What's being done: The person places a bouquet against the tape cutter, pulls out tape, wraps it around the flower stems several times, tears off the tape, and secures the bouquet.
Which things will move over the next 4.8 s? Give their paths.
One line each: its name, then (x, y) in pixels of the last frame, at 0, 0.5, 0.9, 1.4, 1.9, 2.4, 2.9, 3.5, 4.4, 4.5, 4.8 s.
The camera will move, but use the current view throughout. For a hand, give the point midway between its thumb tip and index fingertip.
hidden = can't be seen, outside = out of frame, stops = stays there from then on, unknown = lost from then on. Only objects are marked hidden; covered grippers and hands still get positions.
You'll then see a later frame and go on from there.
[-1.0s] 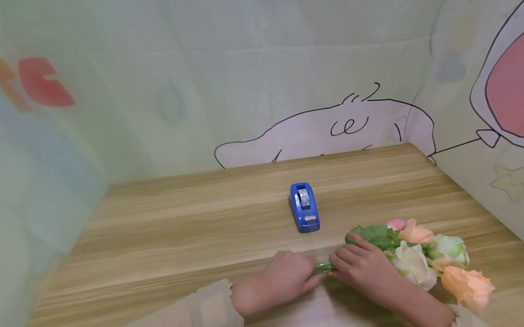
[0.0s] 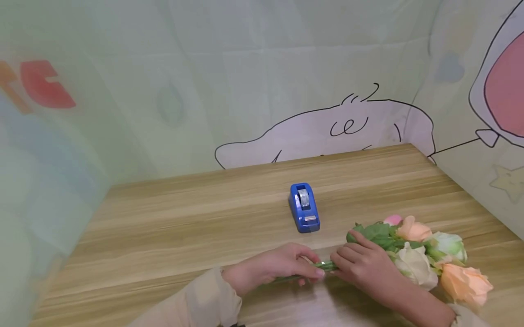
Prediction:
bouquet of artificial roses: (393, 250) (393, 249) (395, 249) (396, 247) (396, 243) (392, 240) (391, 237) (391, 235) (393, 240) stops
left hand: (311, 269) (311, 266) (310, 264) (309, 263) (310, 263) (309, 254) (312, 257) (312, 255) (311, 253) (310, 251) (306, 241)
right hand: (321, 262) (321, 260) (319, 258) (321, 253) (323, 253) (321, 251) (322, 250) (323, 247) (314, 251) stops

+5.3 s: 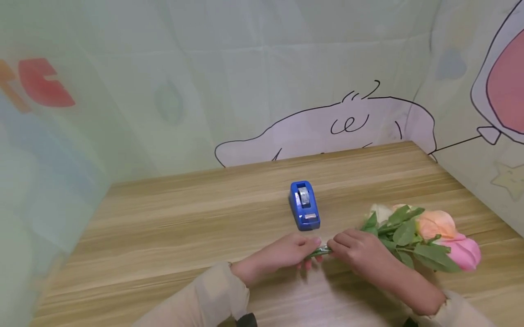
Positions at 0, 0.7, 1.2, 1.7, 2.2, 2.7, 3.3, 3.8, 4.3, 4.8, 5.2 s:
bouquet of artificial roses: (395, 240) (394, 238) (392, 236) (391, 233) (389, 229) (390, 233) (391, 236) (392, 236) (389, 235) (388, 233) (384, 230)
right hand: (317, 248) (316, 245) (316, 245) (316, 245) (313, 245) (313, 244) (313, 245) (314, 246) (314, 246) (313, 239) (312, 239)

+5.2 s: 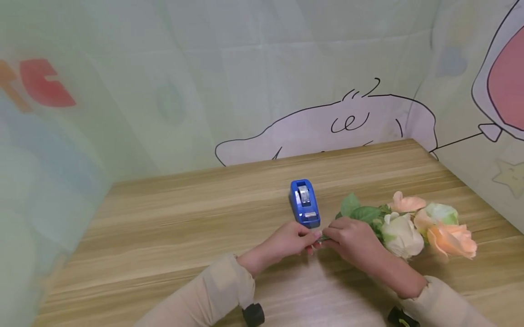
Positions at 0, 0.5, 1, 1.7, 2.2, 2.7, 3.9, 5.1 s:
bouquet of artificial roses: (383, 230) (382, 227) (382, 226) (380, 224) (379, 222) (379, 223) (378, 220) (376, 217)

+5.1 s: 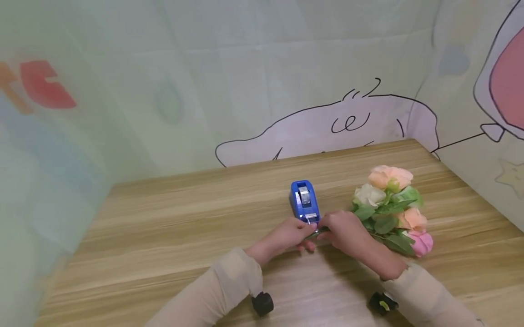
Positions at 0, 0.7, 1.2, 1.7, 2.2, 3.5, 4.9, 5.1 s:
bouquet of artificial roses: (377, 218) (378, 220) (376, 222) (377, 220) (383, 226) (383, 224) (373, 207) (371, 205)
right hand: (307, 233) (304, 229) (303, 231) (307, 231) (310, 238) (312, 235) (318, 232) (319, 232)

